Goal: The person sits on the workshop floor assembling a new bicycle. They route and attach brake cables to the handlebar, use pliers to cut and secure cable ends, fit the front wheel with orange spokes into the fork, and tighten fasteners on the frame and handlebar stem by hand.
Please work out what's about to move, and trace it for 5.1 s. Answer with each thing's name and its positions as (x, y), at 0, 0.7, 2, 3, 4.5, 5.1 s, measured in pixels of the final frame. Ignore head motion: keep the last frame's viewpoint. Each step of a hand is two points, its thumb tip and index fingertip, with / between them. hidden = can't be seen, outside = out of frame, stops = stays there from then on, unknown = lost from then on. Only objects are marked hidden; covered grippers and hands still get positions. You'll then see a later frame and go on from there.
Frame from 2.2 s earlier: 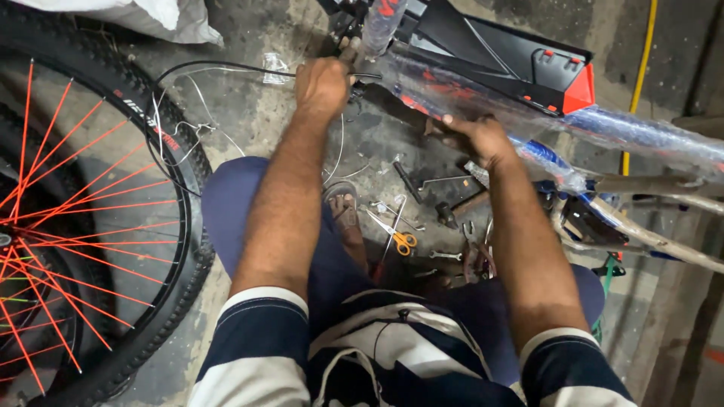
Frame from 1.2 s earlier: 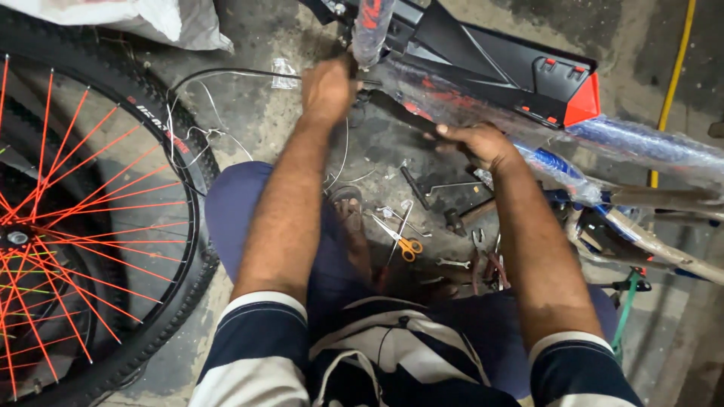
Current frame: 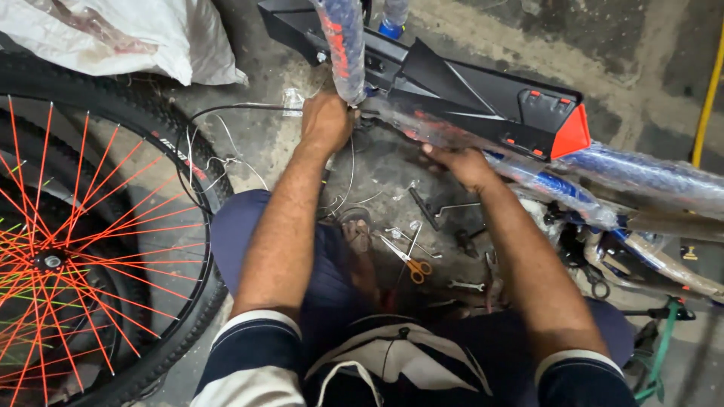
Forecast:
black brake cable: (232, 106) (235, 109) (268, 125) (274, 123) (280, 123) (322, 126)
left hand: (357, 112)/(351, 99) (361, 122)/(353, 112) (355, 119)/(347, 112) (344, 117)/(340, 111) (351, 120)/(334, 117) (580, 225)/(587, 218)
right hand: (428, 149)/(424, 139) (426, 155)/(431, 135) (467, 193)/(487, 162) (466, 138)/(469, 120) (498, 154)/(496, 134) (602, 243)/(609, 239)

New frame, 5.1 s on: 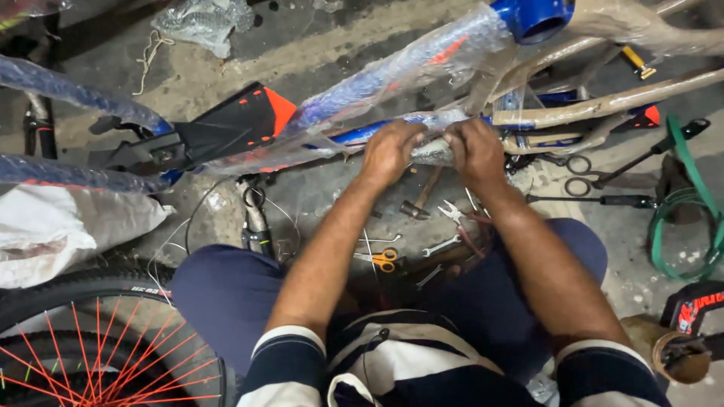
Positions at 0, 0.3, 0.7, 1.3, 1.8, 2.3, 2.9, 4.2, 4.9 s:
left hand: (421, 136)/(423, 126) (425, 121)/(425, 114) (411, 107)/(410, 100) (410, 108)/(406, 108) (413, 112)/(409, 108) (418, 130)/(419, 125) (420, 131)/(420, 128) (413, 126)/(419, 117) (416, 130)/(415, 124)
right hand: (447, 137)/(450, 130) (447, 132)/(446, 120) (451, 134)/(447, 128) (424, 147)/(426, 149) (428, 162)/(425, 153) (441, 132)/(440, 124) (438, 131)/(438, 122) (442, 126)/(447, 115) (436, 128)/(444, 116)

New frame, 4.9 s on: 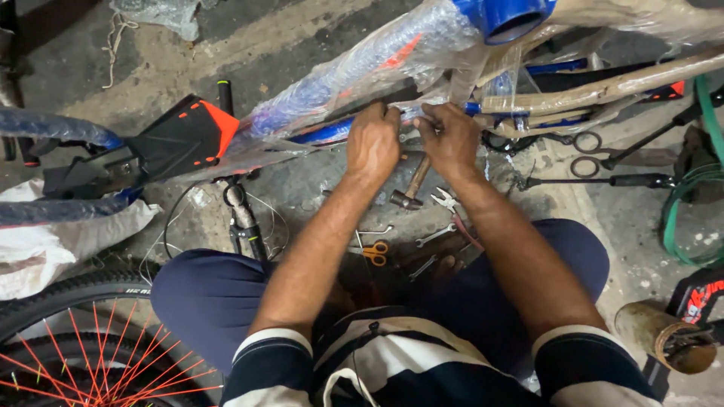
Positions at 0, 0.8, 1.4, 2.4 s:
left hand: (392, 124)/(392, 118) (392, 121)/(393, 115) (376, 123)/(382, 110) (384, 120)/(389, 111)
right hand: (416, 121)/(424, 106) (416, 120)/(424, 107) (423, 121)/(429, 104) (425, 133)/(431, 111)

